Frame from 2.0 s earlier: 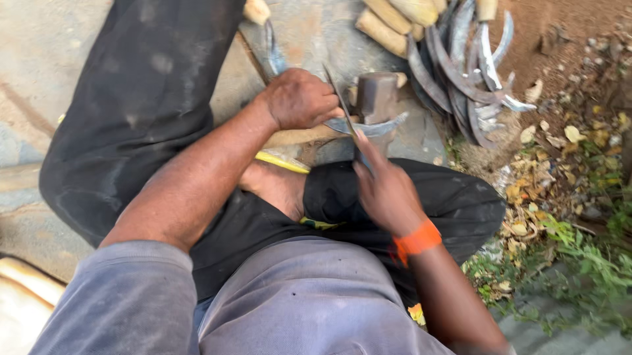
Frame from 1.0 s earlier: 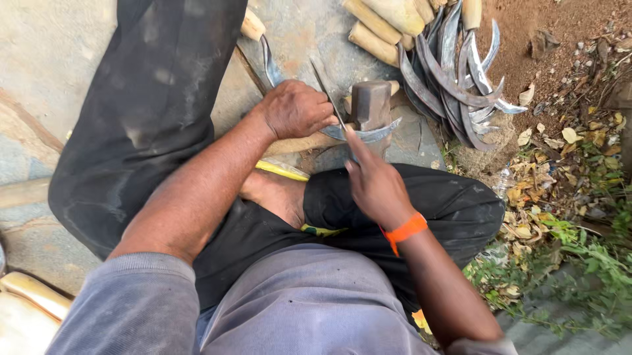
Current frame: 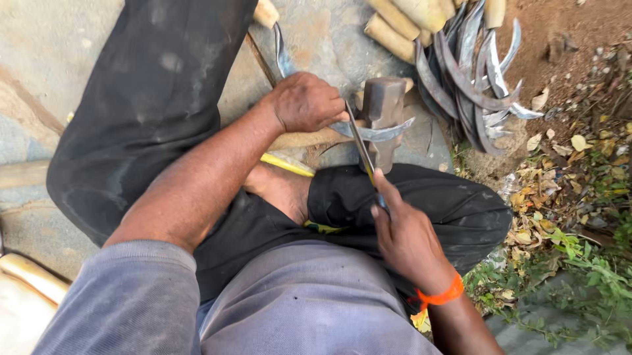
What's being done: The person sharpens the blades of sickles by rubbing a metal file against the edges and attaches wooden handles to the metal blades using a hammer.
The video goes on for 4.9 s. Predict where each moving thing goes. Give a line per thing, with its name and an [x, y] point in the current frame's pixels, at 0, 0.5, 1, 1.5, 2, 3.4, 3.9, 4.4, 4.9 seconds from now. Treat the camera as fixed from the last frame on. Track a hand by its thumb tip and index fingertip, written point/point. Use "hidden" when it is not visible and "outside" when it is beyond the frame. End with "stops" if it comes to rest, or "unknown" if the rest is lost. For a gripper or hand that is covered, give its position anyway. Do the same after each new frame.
metal file with wooden handle: [368, 166] [359, 148] [341, 117] [385, 161] [363, 135] [374, 163] [361, 140] [345, 111] [346, 114]
curved sickle with wooden handle: [287, 69] [287, 75] [282, 82] [289, 71] [288, 70] [290, 69] [287, 70] stops
right hand: [376, 208]/[378, 167] [364, 188]/[368, 158] [350, 159]/[353, 120] [396, 196]/[398, 157] [373, 179]/[375, 141] [383, 209]/[384, 166] [371, 186]/[373, 150] [352, 151]/[352, 111] [350, 160]/[355, 119]

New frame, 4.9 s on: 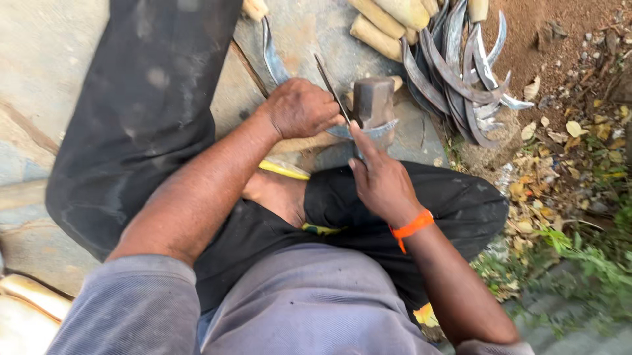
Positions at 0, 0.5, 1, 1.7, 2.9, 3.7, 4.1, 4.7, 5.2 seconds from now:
metal file with wooden handle: [345, 116] [356, 151] [361, 167] [348, 134] [349, 123] [336, 116] [336, 116] [365, 167] [359, 159]
right hand: [350, 162]/[354, 121] [362, 197]/[368, 153] [371, 213]/[370, 169] [352, 181]/[358, 140] [360, 162]/[357, 123] [345, 153]/[341, 115] [349, 157]/[347, 121] [375, 208]/[374, 164] [370, 205]/[369, 166]

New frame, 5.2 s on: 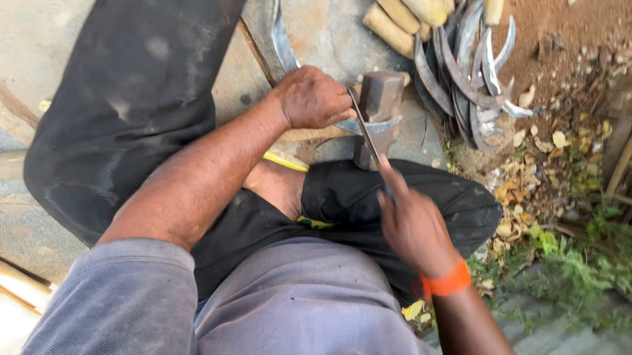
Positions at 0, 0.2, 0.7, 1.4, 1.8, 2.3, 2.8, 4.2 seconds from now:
metal file with wooden handle: [374, 153] [360, 120] [370, 151] [359, 117] [392, 165] [385, 162] [369, 138] [356, 120]
right hand: [382, 200]/[384, 161] [366, 166]/[371, 127] [375, 194]/[381, 155] [367, 156]/[370, 118] [407, 205]/[404, 164] [397, 204]/[396, 163] [380, 183]/[382, 148] [362, 163]/[366, 125]

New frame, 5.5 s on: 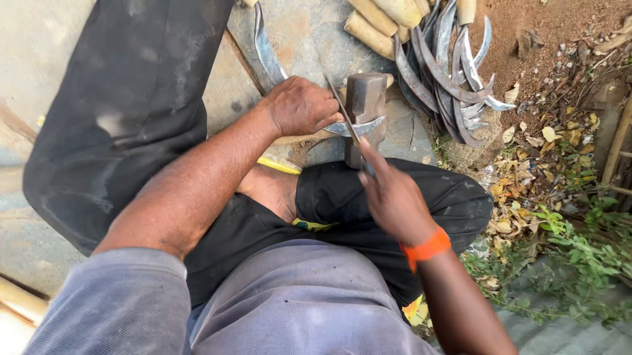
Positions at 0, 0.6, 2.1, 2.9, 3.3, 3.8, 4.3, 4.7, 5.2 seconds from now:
metal file with wooden handle: [353, 133] [360, 152] [313, 150] [312, 158] [310, 160] [333, 175] [331, 169] stops
curved sickle with wooden handle: [278, 75] [279, 77] hidden outside outside outside [379, 184] [371, 220] [363, 224]
left hand: [339, 121]/[323, 112] [336, 125]/[325, 115] [309, 133]/[302, 102] [440, 116]/[628, 141] [437, 130]/[620, 166] [415, 168]/[536, 194] [297, 226]/[298, 201] [279, 269]/[280, 246] [286, 270]/[282, 245]
right hand: [363, 179]/[364, 141] [368, 191]/[369, 155] [327, 179]/[324, 161] [329, 189]/[327, 162] [327, 190]/[326, 164] [364, 176]/[372, 146] [442, 171]/[431, 133] [417, 201]/[399, 192] [401, 196]/[392, 163]

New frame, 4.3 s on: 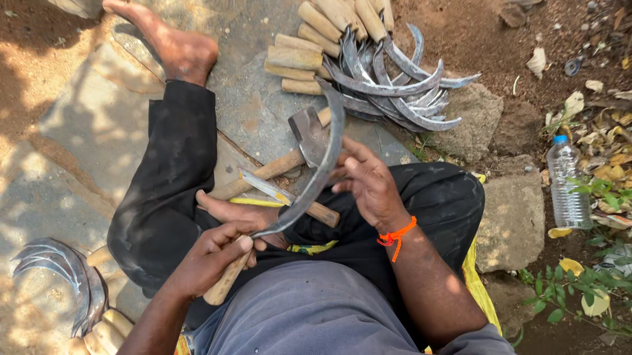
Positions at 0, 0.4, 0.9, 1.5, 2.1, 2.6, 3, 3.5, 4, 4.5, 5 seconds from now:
metal file with wooden handle: [283, 198] [283, 198] [283, 198] [283, 198] [283, 198] [283, 198] [283, 198] [283, 198] [280, 190] [316, 160] [432, 120]
curved sickle with wooden handle: [310, 193] [310, 216] [312, 220] [315, 225] [312, 227] [307, 234] [315, 156] [301, 149] [260, 128] [247, 119] [245, 128]
left hand: [248, 240]/[262, 225] [233, 270]/[252, 261] [238, 270]/[255, 261] [236, 273]/[253, 266] [240, 272]/[254, 263] [142, 254]/[232, 232] [271, 155]/[284, 150] [310, 140]/[309, 139] [265, 124]/[265, 117] [246, 114]/[244, 108] [158, 197]/[133, 187]
right hand: [348, 162]/[340, 139] [318, 192]/[315, 192] [318, 194]/[314, 173] [324, 199]/[314, 189] [321, 184]/[314, 180] [345, 171]/[325, 172] [363, 152]/[345, 154] [334, 165]/[325, 166] [315, 210]/[307, 178] [347, 192]/[353, 158] [378, 157]/[413, 113]

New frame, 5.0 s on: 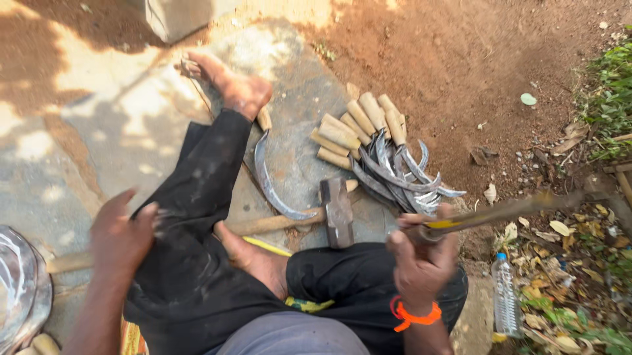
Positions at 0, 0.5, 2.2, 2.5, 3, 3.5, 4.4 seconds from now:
metal file with wooden handle: [464, 221] [360, 199] [347, 208] [358, 201] [353, 218] [324, 218] [315, 191]
left hand: [156, 209]/[133, 191] [166, 235]/[119, 230] outside outside/[330, 350] [304, 206]/[293, 201] stops
right hand: [394, 235]/[431, 210] [347, 220]/[355, 211] [340, 234]/[349, 224] [353, 228]/[362, 215] [359, 262]/[366, 232] [342, 254]/[344, 231] [330, 233]/[337, 201]

